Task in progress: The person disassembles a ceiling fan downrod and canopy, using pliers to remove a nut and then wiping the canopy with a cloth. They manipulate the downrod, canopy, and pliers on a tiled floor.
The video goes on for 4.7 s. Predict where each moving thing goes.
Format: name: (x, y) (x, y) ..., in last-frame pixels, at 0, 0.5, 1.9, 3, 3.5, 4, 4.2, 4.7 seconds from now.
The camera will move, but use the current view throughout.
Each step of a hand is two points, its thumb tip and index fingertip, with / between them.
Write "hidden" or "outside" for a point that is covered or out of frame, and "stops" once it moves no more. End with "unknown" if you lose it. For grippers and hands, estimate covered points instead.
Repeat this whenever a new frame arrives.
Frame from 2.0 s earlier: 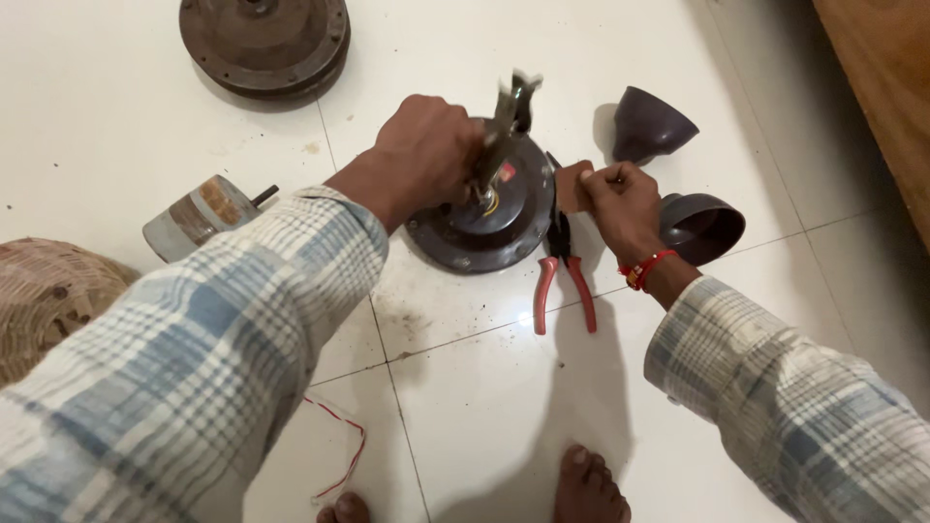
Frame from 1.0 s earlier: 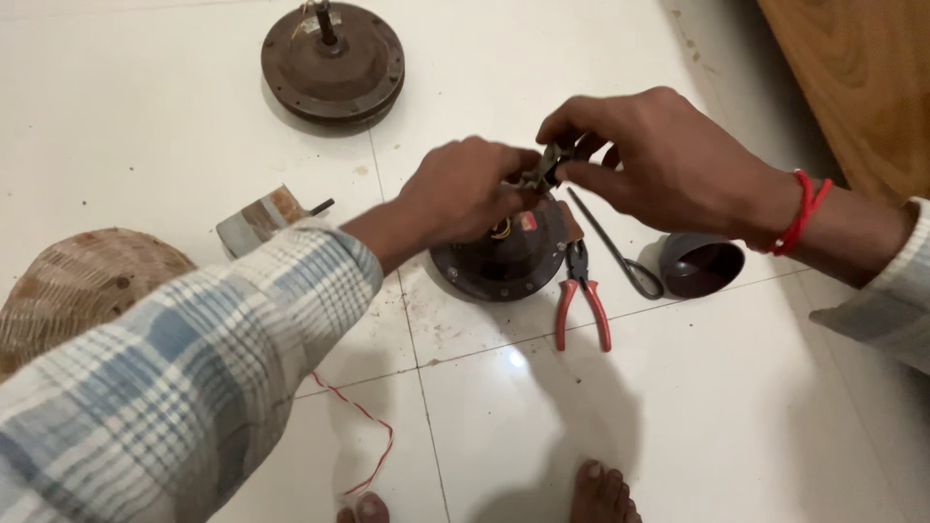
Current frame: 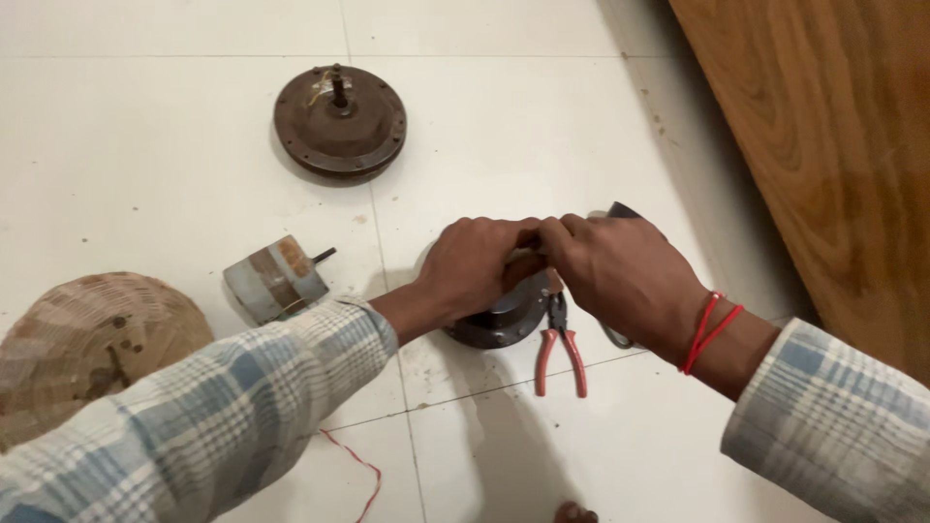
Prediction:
left hand: (546, 263)/(548, 245) (551, 280)/(548, 256) (550, 274)/(545, 228) (551, 247)/(558, 207) (548, 244)/(558, 205) (551, 245)/(557, 206) (549, 236)/(553, 203) (545, 237)/(549, 204)
right hand: (563, 263)/(558, 245) (550, 281)/(562, 256) (566, 257)/(570, 243) (574, 239)/(576, 237) (576, 238)/(582, 238) (568, 240)/(586, 250) (566, 222)/(564, 253) (566, 232)/(575, 243)

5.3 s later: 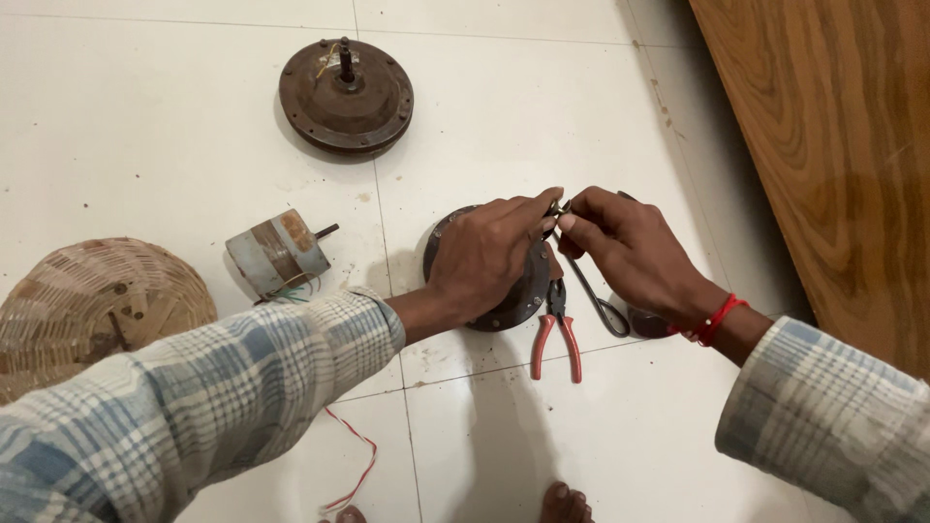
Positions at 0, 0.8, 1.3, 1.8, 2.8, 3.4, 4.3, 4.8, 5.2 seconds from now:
left hand: (544, 222)/(558, 189) (546, 214)/(554, 197) (557, 232)/(560, 194) (548, 234)/(562, 195) (567, 222)/(577, 196) (562, 219)/(575, 200) (558, 225)/(566, 212) (553, 230)/(541, 222) (550, 228)/(549, 216)
right hand: (568, 221)/(573, 238) (571, 213)/(568, 220) (576, 209)/(569, 224) (573, 210)/(574, 206) (573, 211)/(574, 207) (577, 206)/(571, 213) (571, 215)/(581, 223) (561, 217)/(577, 213) (570, 217)/(569, 204)

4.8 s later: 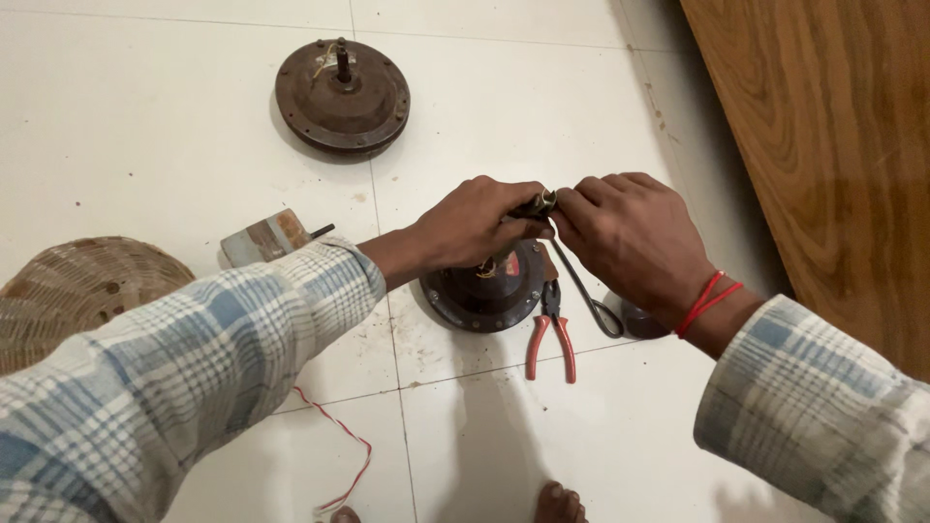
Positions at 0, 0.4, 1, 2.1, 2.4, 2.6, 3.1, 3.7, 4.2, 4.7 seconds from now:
left hand: (548, 232)/(536, 223) (545, 229)/(545, 218) (542, 227)/(538, 222) (550, 226)/(552, 222) (549, 233)/(546, 226) (549, 233)/(543, 227) (550, 232)/(545, 225) (550, 220)/(539, 196) (554, 224)/(539, 200) (549, 214)/(529, 199)
right hand: (557, 218)/(572, 215) (566, 218)/(565, 206) (555, 221)/(564, 210) (566, 213)/(571, 213) (574, 217)/(575, 212) (574, 216)/(575, 216) (569, 223)/(578, 210) (570, 212)/(571, 204) (566, 222)/(573, 201) (594, 207)/(575, 177)

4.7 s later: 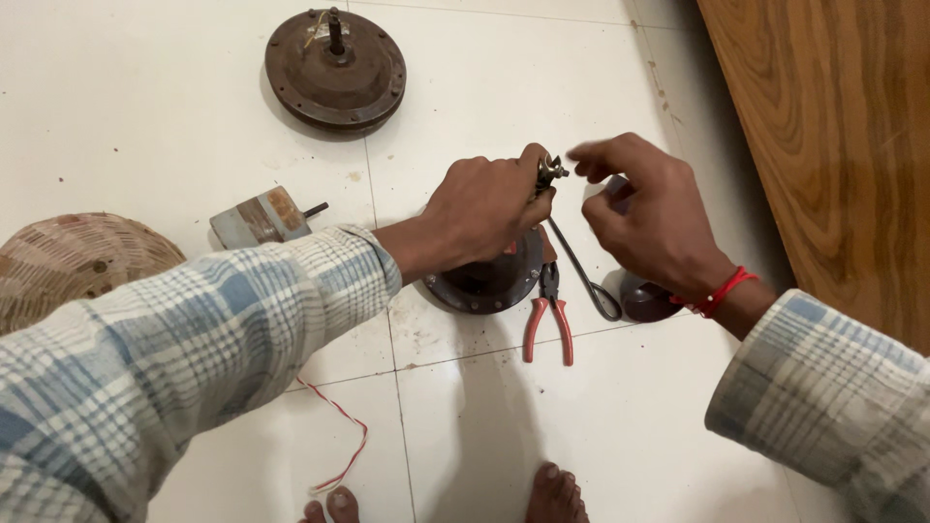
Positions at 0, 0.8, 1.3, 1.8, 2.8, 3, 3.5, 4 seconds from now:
left hand: (548, 194)/(528, 179) (545, 197)/(546, 172) (528, 179)/(546, 168) (532, 188)/(543, 175) (533, 185)/(550, 165) stops
right hand: (595, 187)/(576, 156) (564, 186)/(566, 174) (567, 188)/(569, 176) (564, 198)/(569, 181) (561, 190)/(562, 180) (562, 194)/(568, 175) (559, 197)/(570, 176) (563, 190)/(567, 172)

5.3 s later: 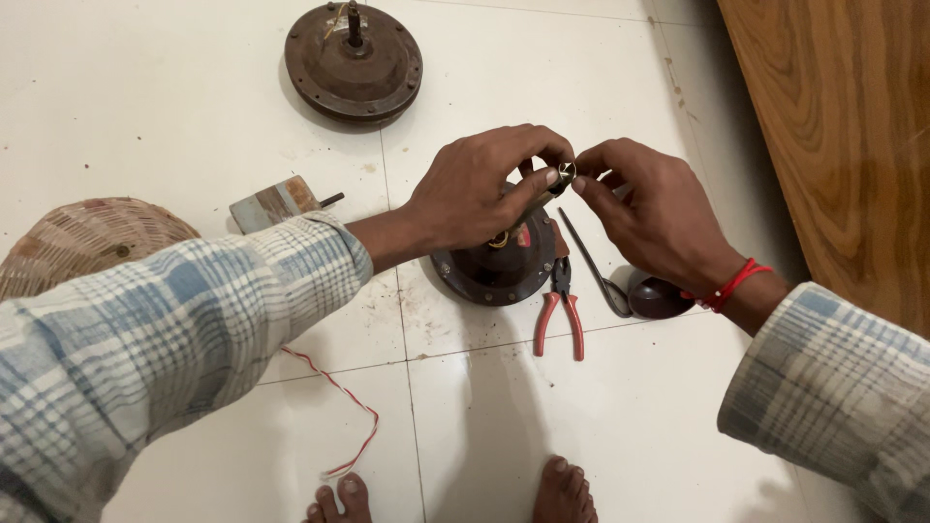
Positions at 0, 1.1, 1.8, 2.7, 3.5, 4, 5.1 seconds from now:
dark ceiling fan motor with downrod: (493, 247) (493, 246) (495, 247) (492, 257) (487, 269) (502, 266) (491, 256)
left hand: (551, 179)/(564, 159) (550, 201)/(553, 166) (543, 181)/(537, 169) (455, 251)/(425, 271) (430, 249)/(422, 268) (427, 247)/(422, 279) (425, 257)/(420, 298)
right hand: (577, 183)/(582, 171) (577, 184)/(583, 170) (576, 230)/(575, 192) (538, 230)/(535, 237) (514, 218)/(527, 267) (524, 232)/(545, 276) (530, 214)/(525, 243)

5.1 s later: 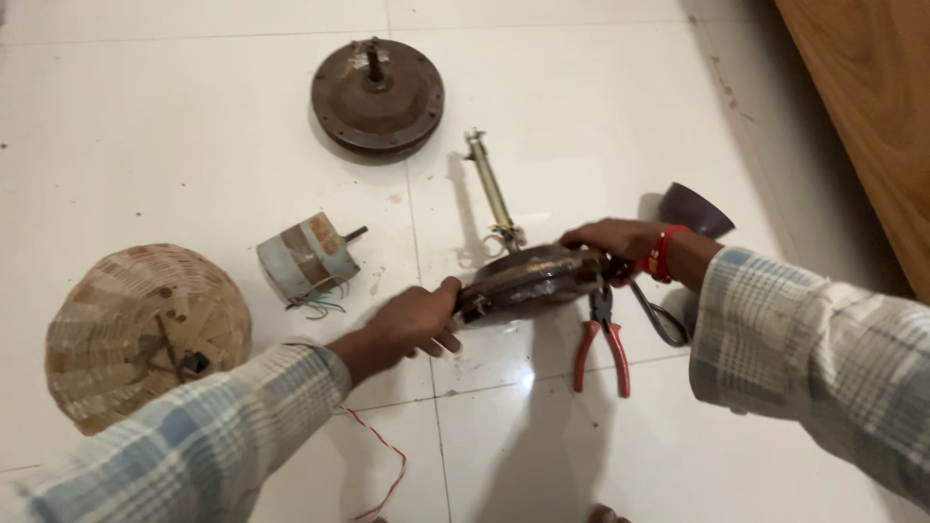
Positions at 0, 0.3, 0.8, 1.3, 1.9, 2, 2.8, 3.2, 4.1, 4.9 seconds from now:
dark ceiling fan motor with downrod: (527, 280) (516, 264) (497, 251) (507, 248) (517, 241) (517, 239) (527, 235) stops
small brown sandpaper piece: (588, 268) (588, 268) (588, 268) (588, 268) (584, 250) (591, 247) (604, 203) (617, 156) hidden hidden
left hand: (456, 284)/(454, 326) (506, 272)/(471, 254) (489, 252)/(448, 236) (510, 244)/(466, 229) (539, 226)/(489, 212) (540, 222)/(490, 206) (550, 200)/(539, 178) (550, 203)/(546, 177) (543, 207)/(519, 182) (554, 203)/(523, 171)
right hand: (567, 234)/(565, 265) (563, 202)/(563, 224) (562, 212)/(560, 213) (615, 298)/(615, 271) (580, 270)/(587, 265) (588, 273)/(595, 269) (524, 289)/(552, 264) (521, 263)/(552, 239) (534, 268)/(552, 243) (544, 279)/(551, 251)

